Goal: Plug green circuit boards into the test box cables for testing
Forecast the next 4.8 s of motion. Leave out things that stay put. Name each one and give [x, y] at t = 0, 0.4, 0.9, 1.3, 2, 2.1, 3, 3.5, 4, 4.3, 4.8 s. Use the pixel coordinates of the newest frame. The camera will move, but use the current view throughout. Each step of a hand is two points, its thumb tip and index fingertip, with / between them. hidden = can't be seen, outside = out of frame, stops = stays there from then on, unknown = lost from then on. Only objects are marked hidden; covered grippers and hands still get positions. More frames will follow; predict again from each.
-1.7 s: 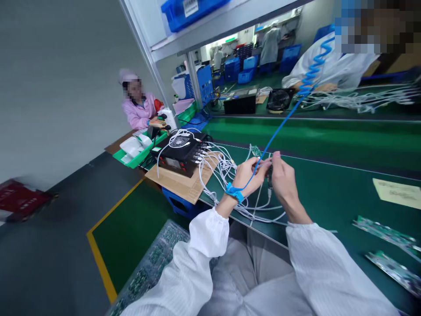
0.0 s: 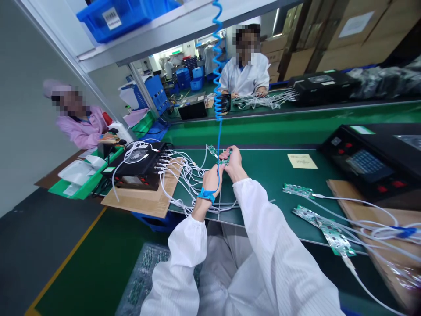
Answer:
green circuit board: [225, 160] [224, 162] [222, 161] [222, 159] [236, 160] [235, 161] [223, 166] [221, 165] [220, 164] [219, 164] [221, 160]
white test cable: hidden hidden hidden hidden hidden hidden hidden [217, 162] [220, 165] [208, 154] hidden
left hand: [223, 165]/[223, 174] [224, 166]/[225, 172] [222, 164]/[224, 172] [221, 163]/[223, 172] [233, 170]/[229, 177] [228, 165]/[228, 171] [225, 153]/[223, 156] [220, 161]/[217, 167] [220, 158]/[218, 162] [217, 157]/[214, 162] [218, 166]/[213, 168]
right hand: [227, 146]/[232, 151] [226, 147]/[232, 154] [222, 146]/[229, 151] [221, 146]/[228, 150] [230, 143]/[238, 145] [231, 146]/[238, 148] [231, 148]/[222, 156] [224, 151]/[220, 161] unknown

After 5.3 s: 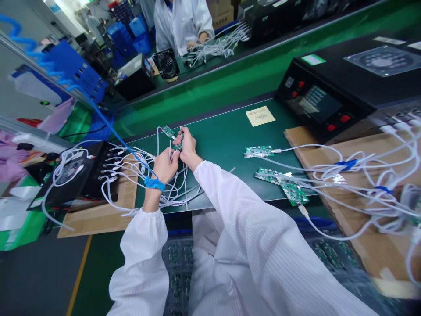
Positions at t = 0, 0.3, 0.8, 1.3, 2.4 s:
green circuit board: [178, 145] [188, 136] [188, 135] [190, 125] hidden
green circuit board: [176, 147] [187, 138] [187, 137] [189, 125] hidden
green circuit board: [168, 132] [168, 132] [168, 132] [163, 127] [172, 144]
white test cable: [171, 152] [161, 151] hidden hidden hidden
left hand: [178, 152]/[177, 156] [171, 149]/[171, 152] [168, 137]/[163, 137] [151, 125]/[153, 133] [165, 134]/[161, 141]
right hand: [180, 126]/[181, 133] [193, 116]/[193, 125] [187, 115]/[191, 122] [180, 116]/[183, 121] [160, 124]/[166, 137]

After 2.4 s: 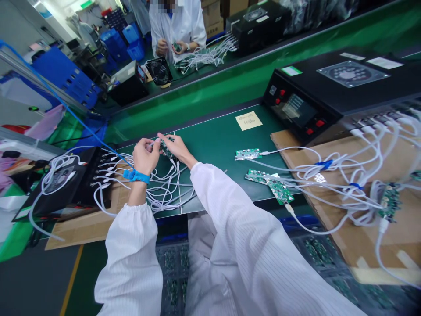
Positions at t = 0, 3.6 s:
green circuit board: [166, 148] [318, 255]
left hand: [158, 139]/[155, 146] [219, 178]/[215, 166]
right hand: [153, 130]/[160, 142] [320, 254]/[322, 260]

